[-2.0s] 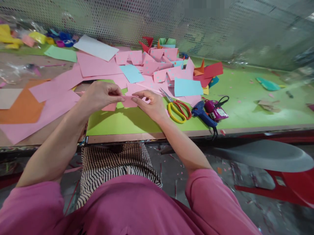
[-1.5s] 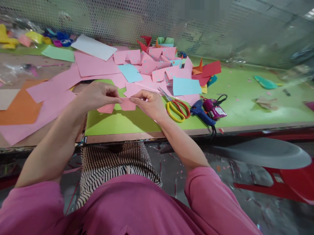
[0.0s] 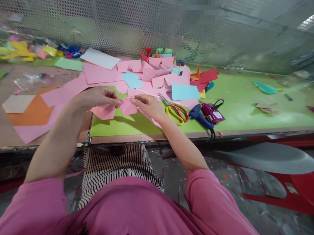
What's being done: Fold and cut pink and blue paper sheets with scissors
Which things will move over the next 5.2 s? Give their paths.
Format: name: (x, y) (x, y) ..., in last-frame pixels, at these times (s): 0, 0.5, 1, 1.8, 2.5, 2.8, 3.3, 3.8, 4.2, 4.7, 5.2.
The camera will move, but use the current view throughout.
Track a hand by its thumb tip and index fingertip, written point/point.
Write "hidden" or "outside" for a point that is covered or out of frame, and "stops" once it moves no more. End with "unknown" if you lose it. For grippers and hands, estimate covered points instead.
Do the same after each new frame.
folded pink paper piece: (118, 108) (127, 94) (126, 99) (118, 105) (125, 90) (123, 104) (129, 119) (129, 117) stops
left hand: (123, 103)/(117, 105) (102, 75)/(100, 68) (105, 94)/(105, 93) (126, 98)/(117, 104) (97, 88)/(92, 90) (115, 113)/(114, 117) (123, 137)/(129, 132) (121, 139)/(125, 128) (120, 140)/(129, 130) (120, 140)/(129, 130) (113, 138)/(123, 128)
right hand: (129, 100)/(132, 104) (141, 91)/(145, 101) (141, 90)/(140, 92) (129, 90)/(129, 95) (140, 94)/(140, 89) (125, 113)/(120, 107) (135, 134)/(132, 133) (137, 129)/(138, 131) (136, 126)/(141, 128) (137, 126)/(135, 124) (137, 127)/(135, 125)

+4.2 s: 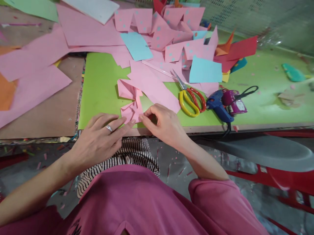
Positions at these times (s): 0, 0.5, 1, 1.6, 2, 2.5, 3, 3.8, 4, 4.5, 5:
folded pink paper piece: (131, 101) (130, 101) (130, 101) (129, 101) (130, 101) (134, 106) (136, 106) (135, 106) (135, 105) (136, 105) (132, 101)
left hand: (120, 134)/(132, 123) (120, 133)/(131, 121) (111, 132)/(124, 121) (127, 136)/(136, 122) (128, 135)/(136, 123) (134, 138)/(141, 126) (128, 135)/(145, 124) (127, 134)/(140, 125) (130, 136)/(140, 127) (132, 138)/(139, 127) (102, 83)/(103, 94)
right hand: (141, 116)/(146, 119) (142, 117)/(139, 113) (141, 117)/(139, 114) (141, 119)/(137, 115) (143, 124)/(137, 116) (145, 129)/(138, 123) (152, 128)/(142, 128) (149, 134)/(142, 131) (148, 138)/(140, 130) (149, 137)/(142, 127) (152, 94)/(154, 69)

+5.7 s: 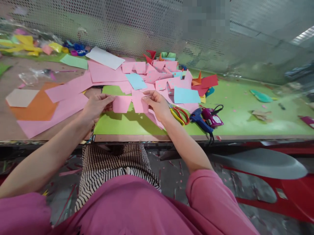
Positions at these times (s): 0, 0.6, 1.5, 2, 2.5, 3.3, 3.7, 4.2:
folded pink paper piece: (131, 103) (131, 104) (131, 110) (133, 109) (133, 105) (129, 94) (126, 89) (128, 94)
left hand: (116, 96)/(113, 99) (117, 97)/(116, 100) (124, 105)/(123, 102) (125, 113)/(124, 107) (121, 101)/(116, 104) (119, 87)/(116, 88) (122, 85)/(120, 81) (124, 105)/(123, 108)
right hand: (142, 98)/(144, 94) (143, 98)/(145, 94) (123, 98)/(126, 103) (126, 98)/(129, 101) (134, 91)/(134, 93) (141, 90)/(141, 88) (136, 86)/(135, 79) (131, 102)/(127, 100)

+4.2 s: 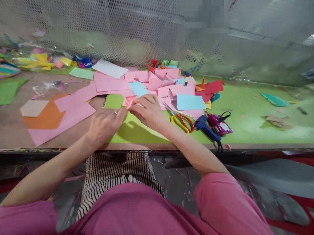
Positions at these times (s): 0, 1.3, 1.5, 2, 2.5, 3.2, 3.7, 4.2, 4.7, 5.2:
folded pink paper piece: (129, 102) (125, 122) (125, 121) (126, 120) (125, 124) (128, 125) (128, 102) (129, 100) stops
left hand: (124, 113)/(124, 117) (114, 145)/(128, 139) (114, 145)/(126, 139) (116, 149)/(128, 137) (111, 149)/(119, 138) (114, 138)/(121, 133) (119, 101)/(118, 99) (121, 98)/(119, 98) (120, 93)/(117, 94) (94, 67)/(95, 68)
right hand: (131, 110)/(128, 108) (140, 142)/(128, 139) (139, 142)/(129, 138) (137, 142)/(130, 140) (137, 143)/(129, 140) (134, 123)/(127, 116) (139, 95)/(141, 94) (139, 98)/(143, 99) (137, 95)/(139, 95) (183, 83)/(180, 80)

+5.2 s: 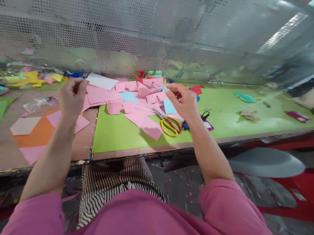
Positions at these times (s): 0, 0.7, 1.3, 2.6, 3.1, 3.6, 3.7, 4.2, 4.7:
light blue paper sheet: (170, 106) (170, 106) (170, 106) (170, 106) (170, 106) (170, 106) (170, 106) (170, 106) (165, 103)
left hand: (86, 82)/(87, 83) (121, 100)/(119, 101) (120, 103)/(119, 104) unknown
right hand: (165, 92)/(163, 89) (135, 104)/(135, 100) (134, 106)/(132, 104) (193, 108)/(191, 108) (187, 111)/(187, 115) (158, 110)/(161, 109) (159, 110)/(162, 111) (143, 106)/(145, 105) (154, 114)/(154, 110)

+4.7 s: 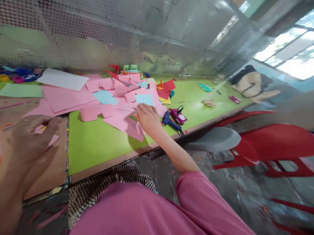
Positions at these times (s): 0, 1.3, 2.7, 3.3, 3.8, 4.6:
light blue paper sheet: (144, 100) (98, 124) (100, 123) stops
left hand: (55, 120)/(55, 123) (102, 151)/(102, 151) (101, 146)/(98, 149) (100, 147)/(106, 142) (91, 160)/(102, 149) (99, 156)/(108, 145)
right hand: (135, 114)/(135, 109) (114, 142)/(112, 144) (114, 140)/(118, 141) (117, 139)/(117, 140) (117, 139)/(117, 140) (122, 142)/(112, 139)

